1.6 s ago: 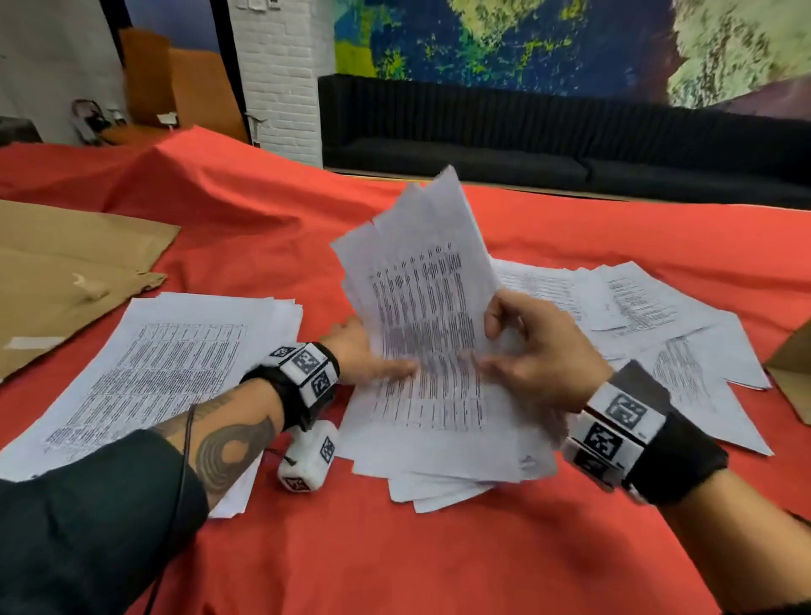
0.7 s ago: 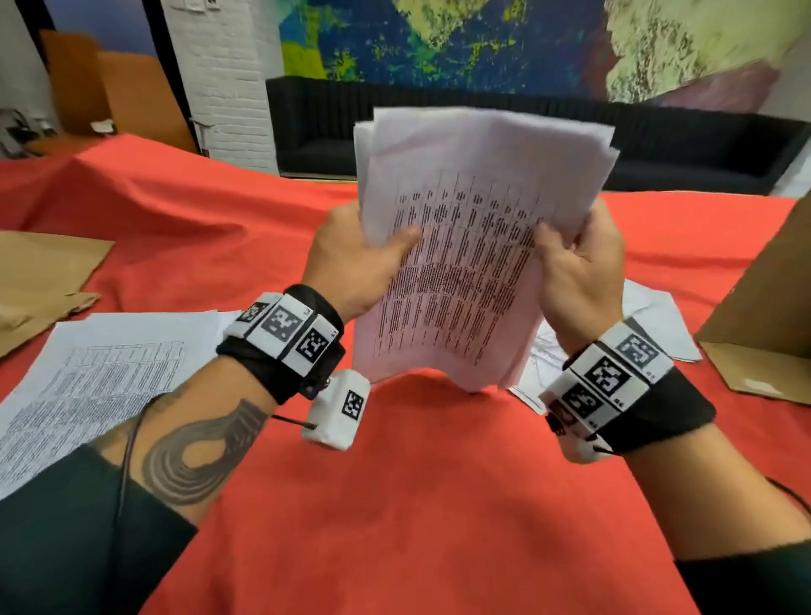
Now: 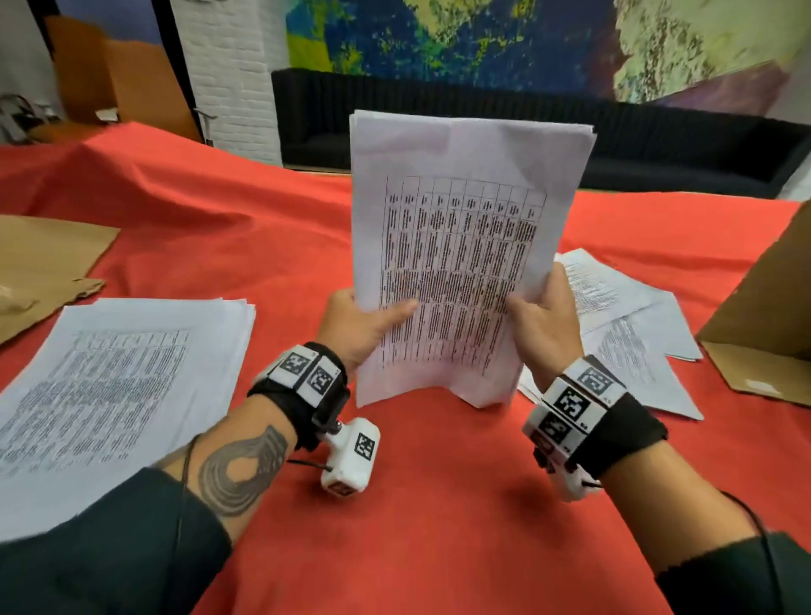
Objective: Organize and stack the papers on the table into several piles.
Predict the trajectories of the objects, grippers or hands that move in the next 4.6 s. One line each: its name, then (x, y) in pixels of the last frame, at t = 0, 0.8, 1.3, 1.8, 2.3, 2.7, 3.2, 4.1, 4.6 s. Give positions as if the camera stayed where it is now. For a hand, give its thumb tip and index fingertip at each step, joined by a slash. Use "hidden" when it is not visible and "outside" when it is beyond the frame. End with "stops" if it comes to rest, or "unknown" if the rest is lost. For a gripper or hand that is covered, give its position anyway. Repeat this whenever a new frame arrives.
stack of printed white papers: (456, 264) (454, 265) (307, 316) (172, 362) stops
stack of printed white papers: (486, 281) (486, 281) (486, 281) (486, 281) (494, 307) (456, 319) (452, 319) (502, 325) (502, 336)
stack of printed white papers: (598, 292) (598, 292) (598, 292) (598, 292) (613, 287) (632, 323) (593, 314) stops
right hand: (507, 297)/(515, 273) (507, 285)/(508, 270) (565, 376)/(563, 335) (530, 341)/(539, 315) (518, 359)/(517, 359) (486, 421)/(518, 412) (548, 408)/(525, 337) (648, 303)/(607, 284) (603, 330)/(614, 287)

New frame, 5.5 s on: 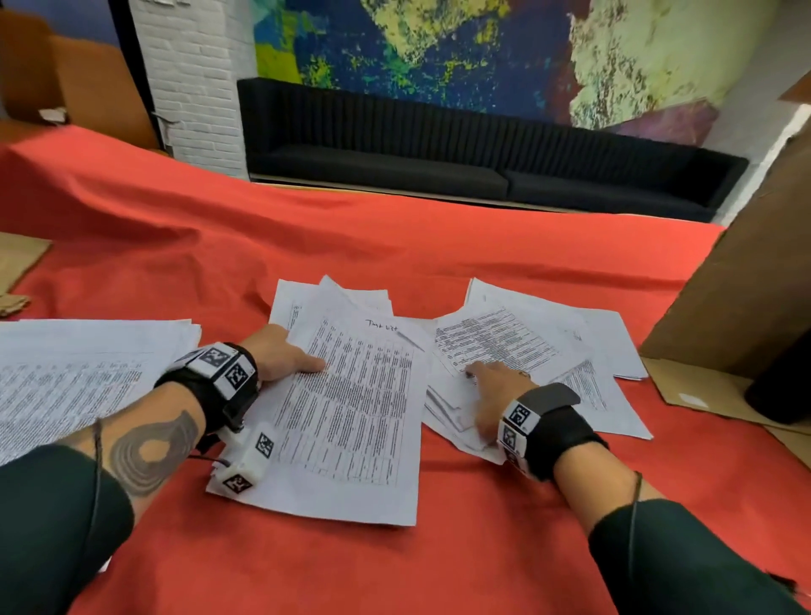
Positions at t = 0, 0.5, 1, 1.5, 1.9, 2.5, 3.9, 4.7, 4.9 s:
stack of printed white papers: (348, 399) (331, 374) (376, 341) (465, 283) (468, 228) (452, 196) (430, 238) (432, 305) (432, 268)
stack of printed white papers: (501, 345) (498, 334) (507, 399) stops
left hand: (334, 366)/(310, 358) (277, 337)/(265, 293) (355, 275)/(368, 313) (421, 299)/(403, 283) (445, 176)/(413, 159) (370, 47)/(375, 98) (377, 230)/(371, 229) (391, 267)/(384, 273) (377, 214)/(369, 223)
right hand: (471, 426)/(468, 379) (472, 351)/(489, 368) (435, 426)/(379, 410) (514, 330)/(535, 296) (545, 178)/(527, 184) (500, 193)/(524, 166) (493, 288)/(477, 262) (551, 253)/(498, 263) (540, 262)/(512, 257)

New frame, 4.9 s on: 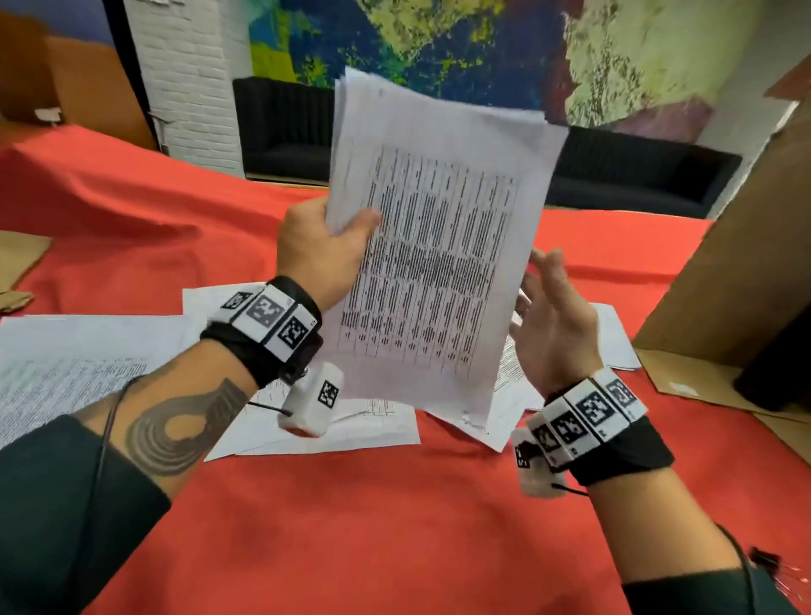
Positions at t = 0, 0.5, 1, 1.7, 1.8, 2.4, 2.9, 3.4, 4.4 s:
stack of printed white papers: (431, 260) (440, 263) (263, 216) (59, 421) (66, 417) (114, 375) stops
stack of printed white papers: (507, 380) (507, 380) (507, 380) (507, 380) (507, 380) (269, 324) (398, 338) (414, 361) (492, 363)
left hand: (377, 207)/(370, 217) (400, 238)/(387, 230) (226, 228)/(208, 227) (31, 430)/outside (36, 419)/outside (308, 344)/(250, 292) (377, 379)/(369, 367) (392, 391)/(375, 387) (391, 360)/(378, 375)
right hand: (534, 251)/(508, 248) (493, 272)/(505, 243) (391, 374)/(401, 355) (325, 376)/(392, 335) (330, 371)/(385, 331) (371, 377)/(369, 343) (427, 361)/(446, 344) (486, 362)/(541, 347) (528, 361)/(551, 347)

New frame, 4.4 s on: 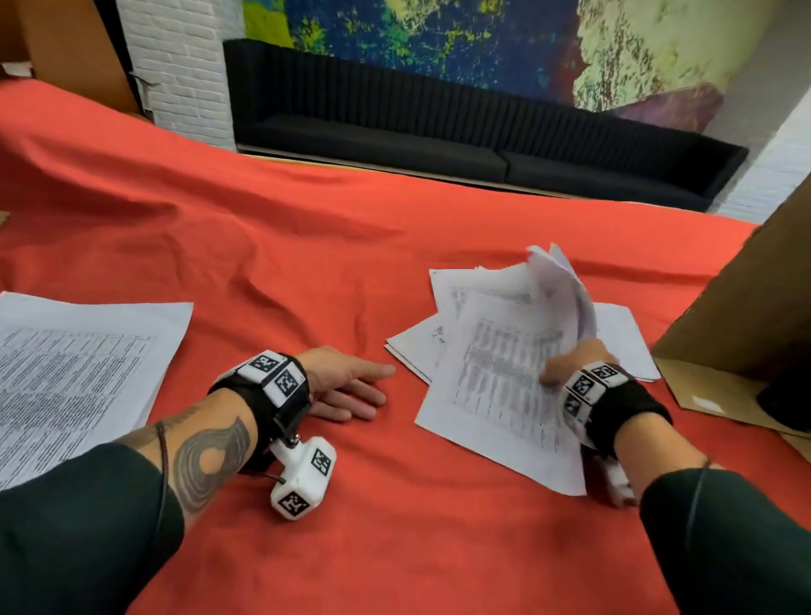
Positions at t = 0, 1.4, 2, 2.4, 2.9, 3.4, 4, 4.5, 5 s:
stack of printed white papers: (507, 374) (483, 190) (460, 172) (445, 293) (446, 273) (431, 251) (425, 276) (440, 261) (409, 328)
left hand: (394, 368)/(378, 382) (375, 285)/(388, 248) (378, 183)/(366, 132) (384, 249)/(383, 222) (421, 265)/(414, 226) (392, 261)/(372, 249) (380, 297)/(373, 280) (345, 216)/(337, 201) (325, 289)/(308, 255)
right hand: (543, 371)/(568, 355) (550, 205)/(517, 185) (515, 205)/(530, 187) (515, 226)/(570, 207) (501, 255)/(525, 219) (499, 267)/(504, 251) (484, 293)/(494, 275) (545, 214)/(574, 176) (528, 298)/(544, 275)

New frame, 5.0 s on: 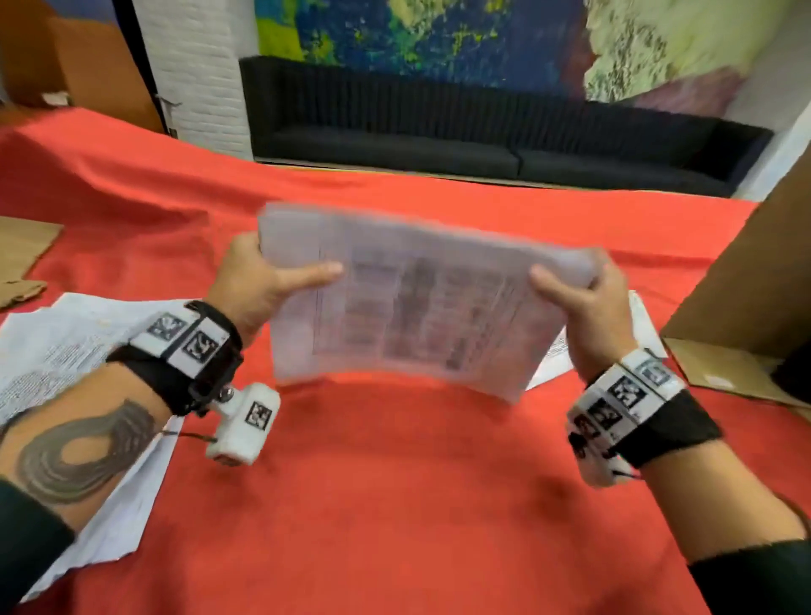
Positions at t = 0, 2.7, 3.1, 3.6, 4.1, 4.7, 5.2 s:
stack of printed white papers: (418, 304) (155, 365) stops
stack of printed white papers: (558, 355) (571, 313) (498, 352) (473, 393) (479, 428) (463, 424) (458, 349)
left hand: (343, 274)/(328, 246) (199, 368)/(153, 327) (454, 357)/(440, 362) (399, 382)/(398, 359) (376, 381)/(386, 363) (357, 325)/(352, 349) (356, 297)/(349, 295)
right hand: (528, 277)/(543, 256) (527, 332)/(523, 325) (458, 406)/(445, 391) (509, 349)/(525, 320) (476, 370)/(499, 330) (437, 333)/(450, 337) (476, 228)/(501, 229)

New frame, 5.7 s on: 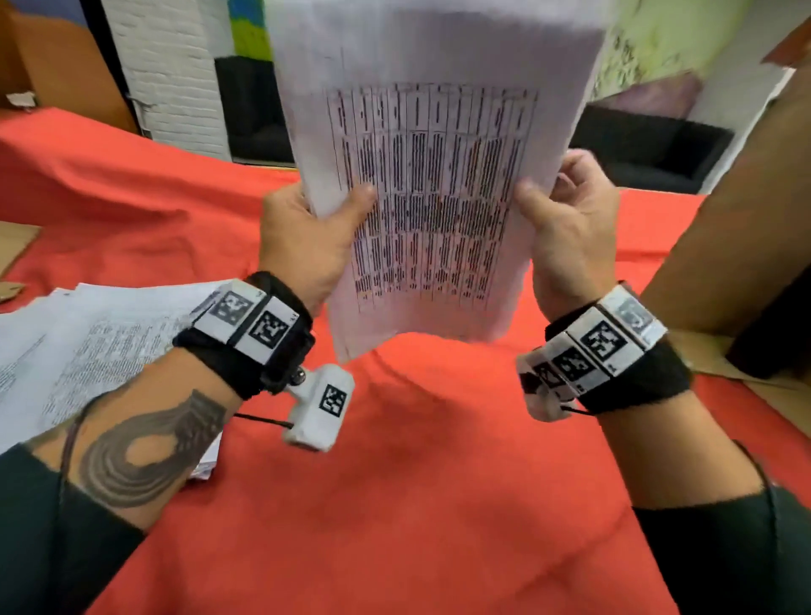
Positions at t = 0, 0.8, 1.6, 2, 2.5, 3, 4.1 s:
stack of printed white papers: (431, 184) (430, 229) (420, 236) (409, 262) (433, 229) (417, 308) (492, 182)
left hand: (373, 195)/(369, 191) (374, 169)/(377, 164) (384, 234)/(368, 206) (378, 255)/(369, 247) (331, 211)/(299, 203) (340, 293)/(323, 282) (429, 193)/(431, 171)
right hand: (514, 192)/(527, 174) (502, 215)/(520, 210) (463, 242)/(479, 219) (461, 258)/(490, 239) (518, 184)/(527, 185) (494, 340)/(500, 316) (546, 201)/(554, 172)

